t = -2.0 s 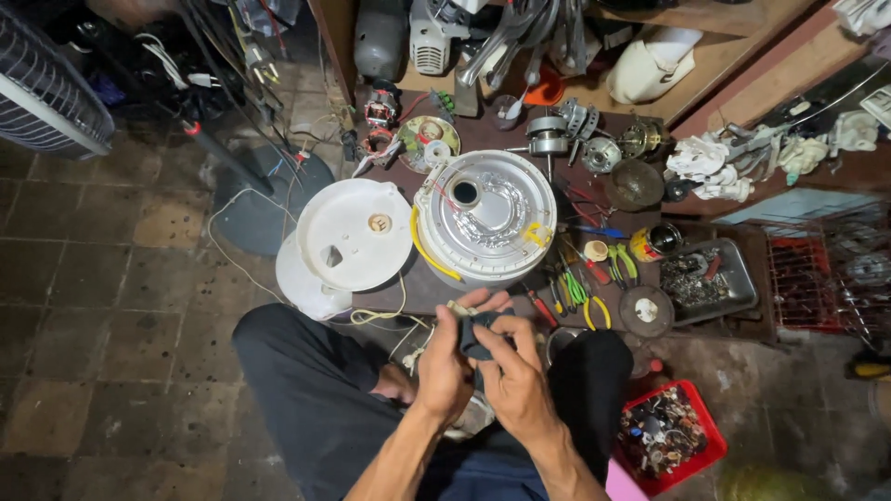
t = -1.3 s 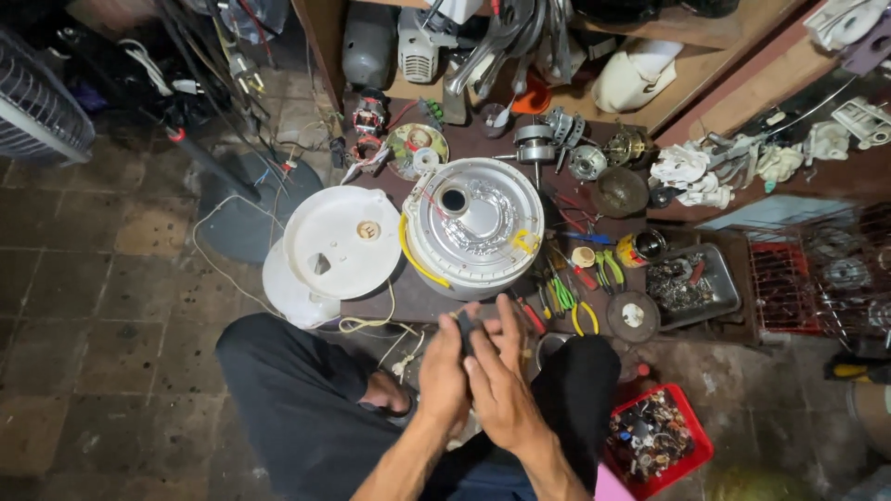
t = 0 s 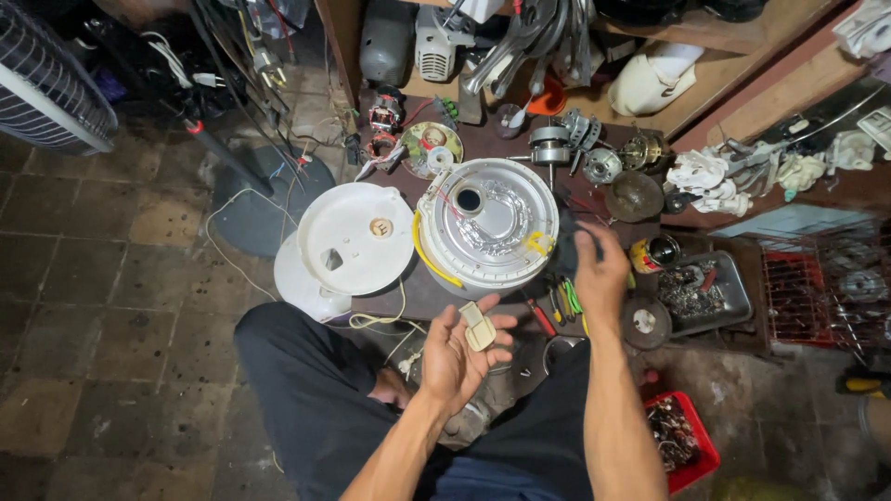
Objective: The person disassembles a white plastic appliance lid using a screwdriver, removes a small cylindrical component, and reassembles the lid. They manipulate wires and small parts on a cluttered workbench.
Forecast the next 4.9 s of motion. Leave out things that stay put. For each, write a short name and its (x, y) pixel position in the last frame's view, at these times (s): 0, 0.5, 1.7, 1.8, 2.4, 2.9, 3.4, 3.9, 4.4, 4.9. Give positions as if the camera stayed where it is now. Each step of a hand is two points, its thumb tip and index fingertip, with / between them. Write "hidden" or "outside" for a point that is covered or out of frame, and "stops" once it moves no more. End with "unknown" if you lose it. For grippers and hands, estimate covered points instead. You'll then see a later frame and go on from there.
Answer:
round white plastic lid: (356, 238) (356, 238) (356, 238) (356, 238) (341, 244) (406, 282) (456, 300) (483, 337) (463, 318) (459, 318)
small beige plastic latch: (477, 327) (488, 351) (488, 327) (485, 330) (508, 342) (525, 338) (570, 326) (604, 301) (586, 317) (487, 353)
dark gray cloth: (564, 250) (501, 365) (504, 363) (502, 367) (533, 376) (552, 376) (565, 372) (619, 339) (608, 360) (505, 388)
left hand: (455, 307)/(500, 298) (475, 318)/(505, 325) (354, 281)/(330, 285) (332, 263)/(296, 282) (329, 295)/(315, 275) (399, 353)/(393, 311) (459, 384)/(436, 329) (450, 405)/(454, 348) (453, 400)/(439, 329) (459, 402)/(447, 339)
right hand: (583, 235)/(579, 225) (493, 335)/(487, 333) (493, 343)/(500, 341) (490, 346)/(497, 346) (498, 352)/(517, 360) (509, 356)/(536, 356) (547, 340)/(572, 355) (591, 315)/(615, 322) (561, 340)/(589, 338) (471, 388)/(503, 375)

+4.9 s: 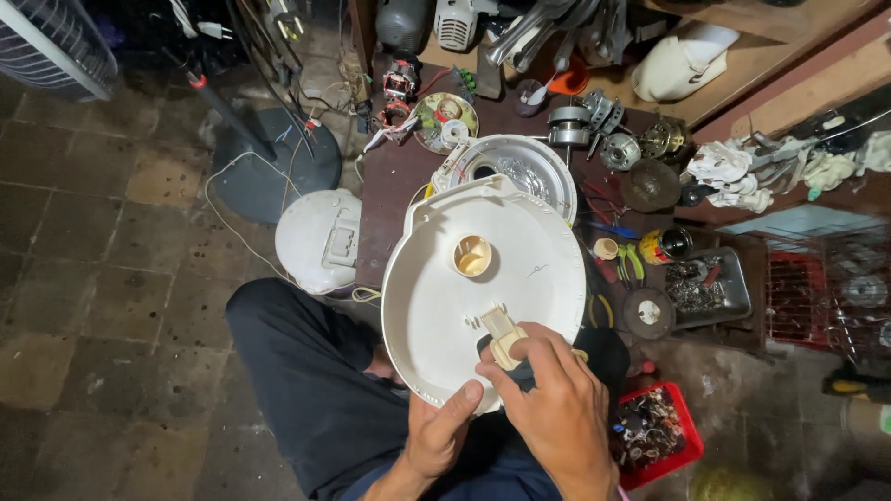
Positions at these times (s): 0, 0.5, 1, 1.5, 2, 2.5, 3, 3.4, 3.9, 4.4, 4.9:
round white plastic lid: (483, 298) (486, 298) (487, 298) (487, 297) (490, 298) (493, 301) (492, 298) (464, 295) (467, 328) (460, 336) (455, 324)
small beige plastic latch: (503, 335) (495, 333) (503, 330) (510, 329) (505, 336) (501, 340) (498, 339) (480, 337) (474, 367) (464, 373) (464, 362)
dark gray cloth: (519, 372) (512, 374) (535, 378) (535, 373) (524, 382) (520, 383) (519, 382) (565, 354) (528, 343) (502, 335) (537, 347)
left hand: (476, 384)/(464, 319) (479, 384)/(464, 317) (477, 385)/(466, 317) (482, 381)/(486, 321) (479, 387)/(466, 322) (482, 392)/(467, 323) (476, 385)/(465, 317) (451, 374)/(434, 313) (447, 400)/(431, 334) (439, 400)/(423, 342) (437, 391)/(424, 336)
right hand: (484, 369)/(518, 358) (482, 368)/(502, 344) (506, 357)/(497, 348) (520, 351)/(510, 351) (496, 370)/(508, 365) (492, 374)/(503, 336) (486, 377)/(503, 337) (555, 326)/(549, 311) (532, 326)/(518, 324) (516, 333)/(509, 325) (530, 324)/(523, 316)

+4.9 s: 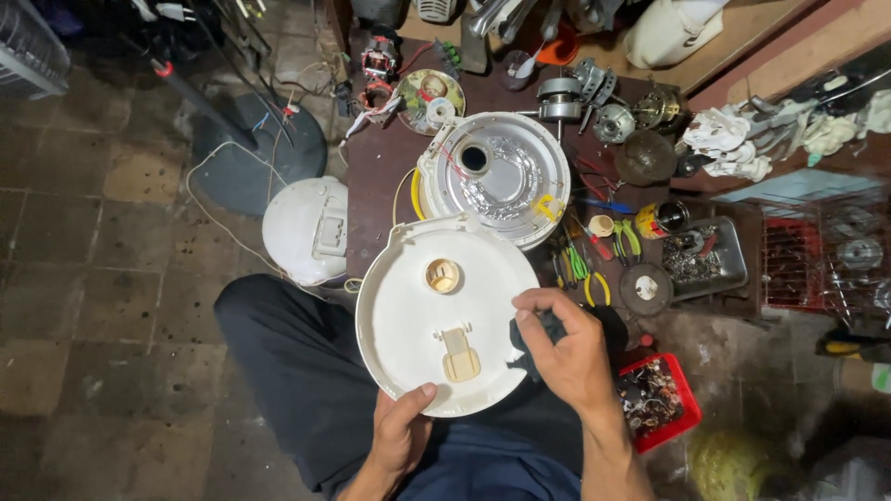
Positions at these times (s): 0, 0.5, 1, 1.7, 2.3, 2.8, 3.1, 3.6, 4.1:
round white plastic lid: (448, 317) (464, 319) (462, 316) (444, 309) (431, 307) (408, 298) (428, 309) (452, 323) (460, 330)
small beige plastic latch: (459, 355) (470, 358) (468, 356) (451, 350) (438, 346) (418, 336) (427, 348) (445, 362) (450, 364)
dark gray cloth: (533, 338) (514, 357) (537, 352) (551, 342) (536, 348) (543, 345) (525, 366) (486, 365) (495, 364)
left hand: (432, 387)/(418, 330) (444, 395)/(430, 329) (439, 390)/(426, 328) (416, 370)/(397, 319) (409, 339)/(373, 314) (383, 331)/(349, 309) (401, 334)/(364, 318) (424, 351)/(387, 331) (425, 344)/(389, 328)
right hand: (525, 315)/(518, 307) (489, 348)/(490, 328) (534, 328)/(519, 313) (519, 334)/(559, 363) (506, 334)/(533, 363) (534, 323)/(533, 312) (515, 342)/(512, 337) (482, 342)/(465, 339) (478, 347)/(482, 337)

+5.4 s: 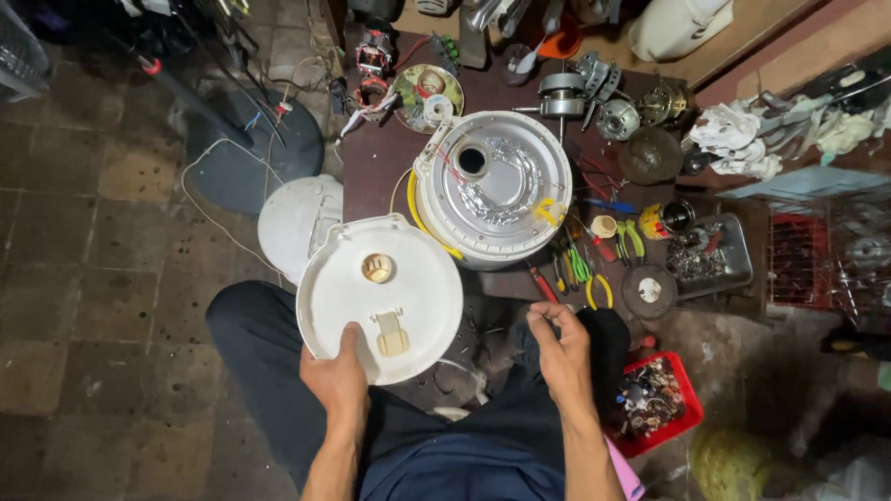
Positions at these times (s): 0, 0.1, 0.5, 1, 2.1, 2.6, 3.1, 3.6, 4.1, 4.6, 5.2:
round white plastic lid: (380, 301) (370, 292) (349, 258) (362, 259) (333, 244) (343, 132) (399, 69) (404, 74) stops
small beige plastic latch: (391, 334) (383, 325) (363, 292) (378, 287) (360, 273) (377, 161) (418, 105) (420, 113) stops
dark gray cloth: (529, 341) (525, 341) (513, 337) (508, 333) (508, 339) (509, 339) (511, 339) (510, 337) (472, 356) (497, 321) (522, 285)
thin metal wire spring: (544, 316) (541, 320) (529, 321) (523, 317) (521, 319) (520, 318) (523, 317) (522, 316) (451, 329) hidden hidden
left hand: (351, 326)/(331, 318) (340, 321)/(321, 312) (330, 282)/(310, 287) (344, 274)/(321, 288) (295, 284)/(313, 284) (313, 174)/(327, 182) (372, 98)/(377, 112) (380, 104)/(369, 119) (445, 323)/(449, 321) (424, 313)/(425, 321) (422, 307)/(423, 313)
right hand: (535, 315)/(532, 310) (527, 318)/(527, 312) (518, 316)/(517, 310) (512, 315)/(511, 308) (512, 320)/(510, 314) (513, 321)/(512, 313) (514, 320)/(513, 314) (513, 317)/(513, 310) (456, 335)/(466, 332) (485, 305)/(484, 308) (525, 289)/(540, 270)

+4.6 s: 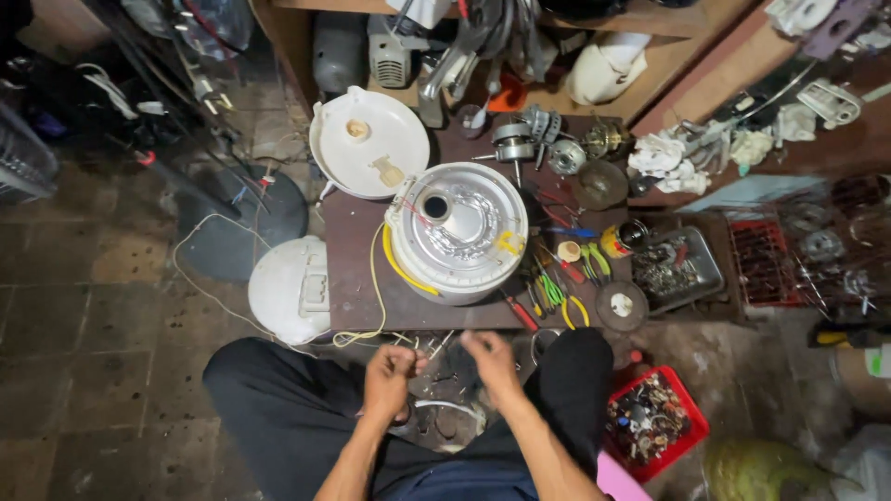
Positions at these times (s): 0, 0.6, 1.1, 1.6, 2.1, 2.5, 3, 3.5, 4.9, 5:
dark gray cloth: (475, 346) (495, 310) stops
left hand: (409, 349)/(411, 357) (407, 345)/(408, 350) (409, 344)/(409, 345) (402, 339)/(407, 341) (422, 351)/(424, 355) (431, 357)/(430, 360) (435, 355)/(441, 361) (434, 355)/(438, 360) (423, 326)/(423, 314) (424, 326)/(421, 311)
right hand: (465, 335)/(466, 338) (501, 315)/(513, 296) (500, 305)/(509, 293) (498, 327)/(519, 304) (438, 363)/(434, 358) (439, 364)/(437, 363) (450, 360)/(447, 360) (449, 360)/(445, 359) (463, 355)/(459, 355) (460, 355)/(457, 352)

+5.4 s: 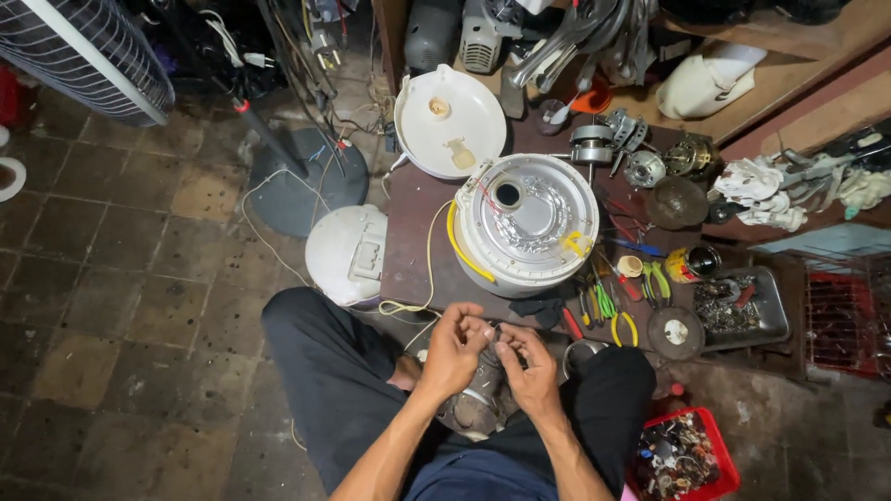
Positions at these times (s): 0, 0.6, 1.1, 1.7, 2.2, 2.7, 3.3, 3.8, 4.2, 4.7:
thin metal wire spring: (494, 334) (488, 344) (494, 347) (490, 341) (504, 321) (510, 330) (530, 317) hidden hidden hidden
left hand: (489, 330)/(483, 314) (489, 345)/(483, 329) (493, 352)/(493, 326) (488, 341)/(485, 321) (476, 321)/(473, 313) (501, 335)/(505, 330) (524, 315)/(527, 319) (458, 190)/(463, 190) (460, 202)/(463, 205) (455, 235)/(460, 239)
right hand: (502, 345)/(502, 326) (498, 348)/(494, 349) (504, 345)/(500, 349) (498, 348)/(491, 339) (518, 345)/(518, 329) (519, 336)/(514, 339) (538, 323)/(531, 324) (527, 290)/(580, 275) (583, 261)/(600, 245) (602, 244)/(598, 229)

